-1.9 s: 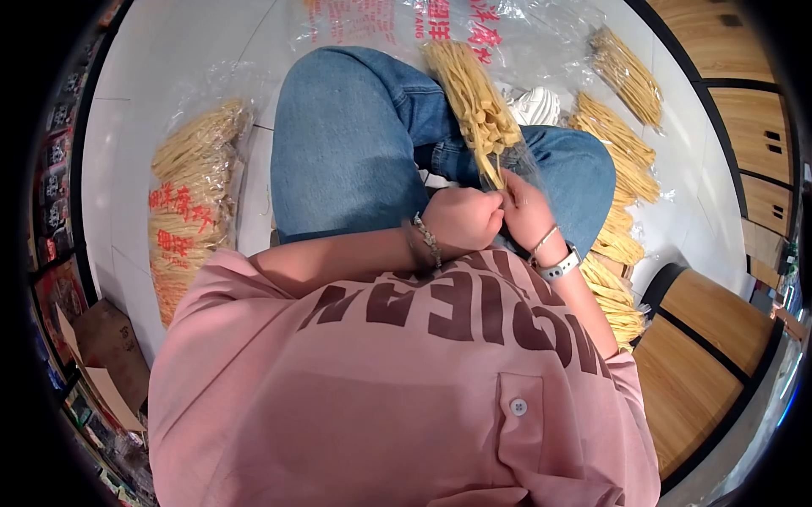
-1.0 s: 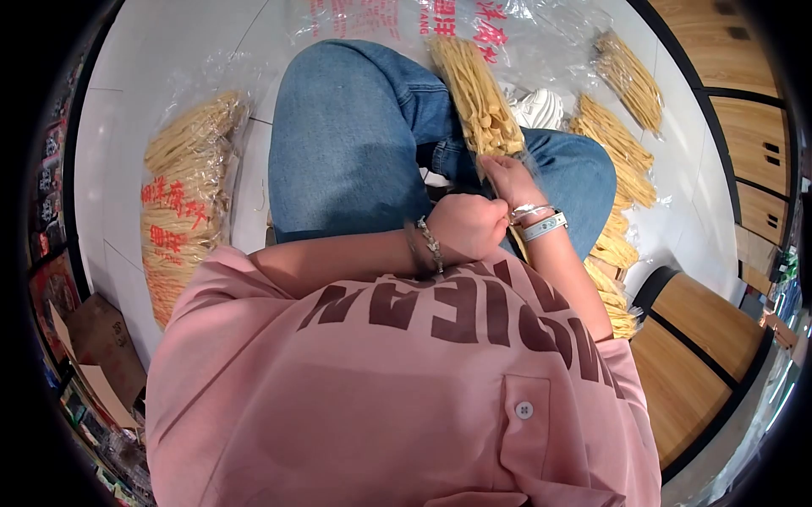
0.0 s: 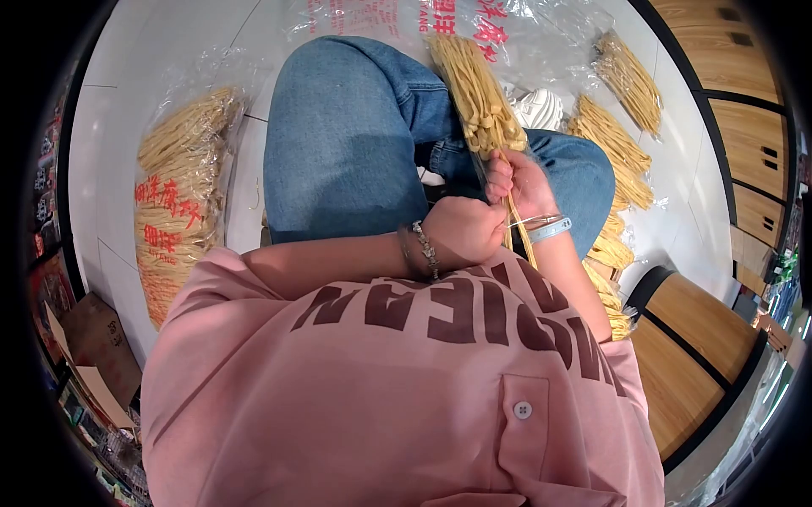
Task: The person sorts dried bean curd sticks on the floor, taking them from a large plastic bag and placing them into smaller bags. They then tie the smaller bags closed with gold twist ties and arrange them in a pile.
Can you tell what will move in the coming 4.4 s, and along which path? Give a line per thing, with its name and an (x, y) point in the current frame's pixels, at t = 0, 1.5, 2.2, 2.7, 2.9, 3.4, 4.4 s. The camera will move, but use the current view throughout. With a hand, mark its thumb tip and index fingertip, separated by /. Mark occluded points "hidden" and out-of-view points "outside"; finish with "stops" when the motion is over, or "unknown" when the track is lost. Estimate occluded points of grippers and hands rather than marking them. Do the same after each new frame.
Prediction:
right hand: (501, 148)/(495, 155) (525, 170)/(495, 178) (512, 177)/(489, 187) (515, 154)/(492, 166) (518, 144)/(492, 153) (505, 142)/(497, 154) (504, 162)/(503, 147)

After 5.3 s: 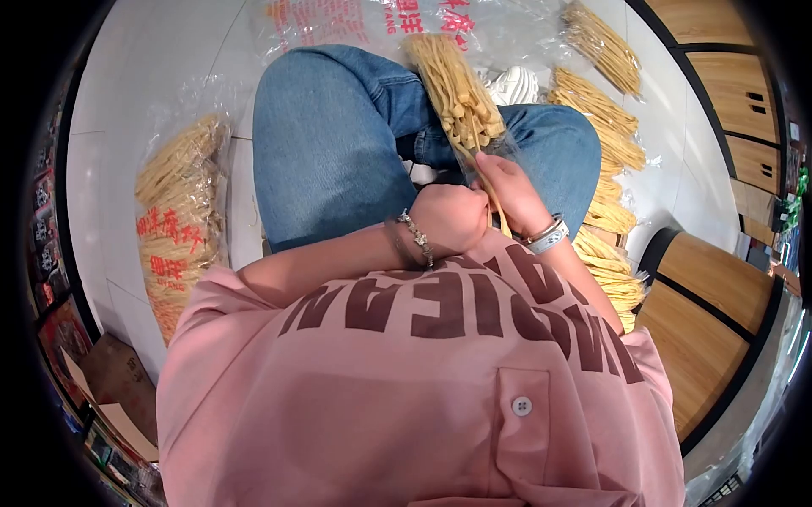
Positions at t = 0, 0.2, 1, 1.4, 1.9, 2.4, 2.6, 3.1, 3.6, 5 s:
folded dried bean curd stick: (488, 185) (494, 183) (499, 180) (496, 179) (491, 182) (487, 181) (485, 180) (483, 170) (489, 172) (482, 168)
right hand: (477, 155)/(471, 172) (475, 145)/(473, 152) (496, 151)/(488, 134) (495, 145)/(490, 130) (477, 139)/(473, 135) (474, 141)/(470, 147) (477, 136)/(467, 142) (469, 123)/(459, 131) (483, 163)/(478, 173) (478, 130)/(463, 145)

